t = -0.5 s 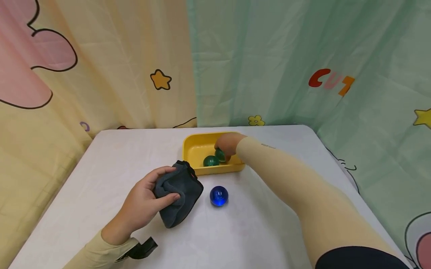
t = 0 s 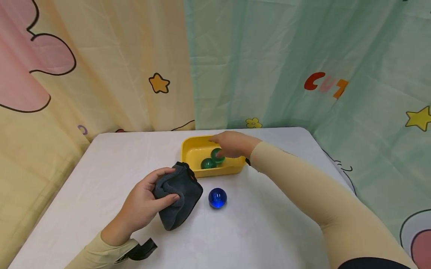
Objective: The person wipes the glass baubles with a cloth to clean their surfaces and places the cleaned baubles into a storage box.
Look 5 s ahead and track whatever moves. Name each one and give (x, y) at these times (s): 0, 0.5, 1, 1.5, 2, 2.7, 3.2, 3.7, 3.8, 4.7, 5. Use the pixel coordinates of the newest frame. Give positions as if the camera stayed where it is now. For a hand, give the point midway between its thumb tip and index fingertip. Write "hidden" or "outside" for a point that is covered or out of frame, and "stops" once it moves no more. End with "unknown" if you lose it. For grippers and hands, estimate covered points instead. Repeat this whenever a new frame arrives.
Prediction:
dark gray cloth: (179, 195) (181, 196) (182, 198) (183, 198) (187, 199) (194, 204) (196, 202) (195, 197) stops
blue glass bauble: (218, 198) (218, 198) (217, 198) (217, 191) (210, 191) (206, 194) (206, 190) stops
green glass bauble: (218, 155) (193, 149) stops
left hand: (176, 183) (177, 183) (179, 185) (181, 186) (189, 187) (198, 191) (197, 191) (198, 186) stops
right hand: (212, 153) (214, 202) (215, 202) (214, 195) (206, 194) (201, 196) (202, 192) stops

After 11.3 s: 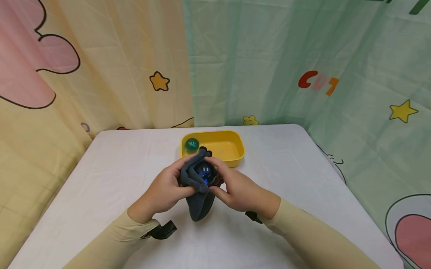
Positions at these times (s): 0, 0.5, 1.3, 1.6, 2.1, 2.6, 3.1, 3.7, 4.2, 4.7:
left hand: (199, 171) (202, 172) (205, 171) (204, 171) (206, 173) stops
right hand: (205, 173) (206, 174) (209, 175) (209, 173) (211, 177) (213, 180) (212, 179) stops

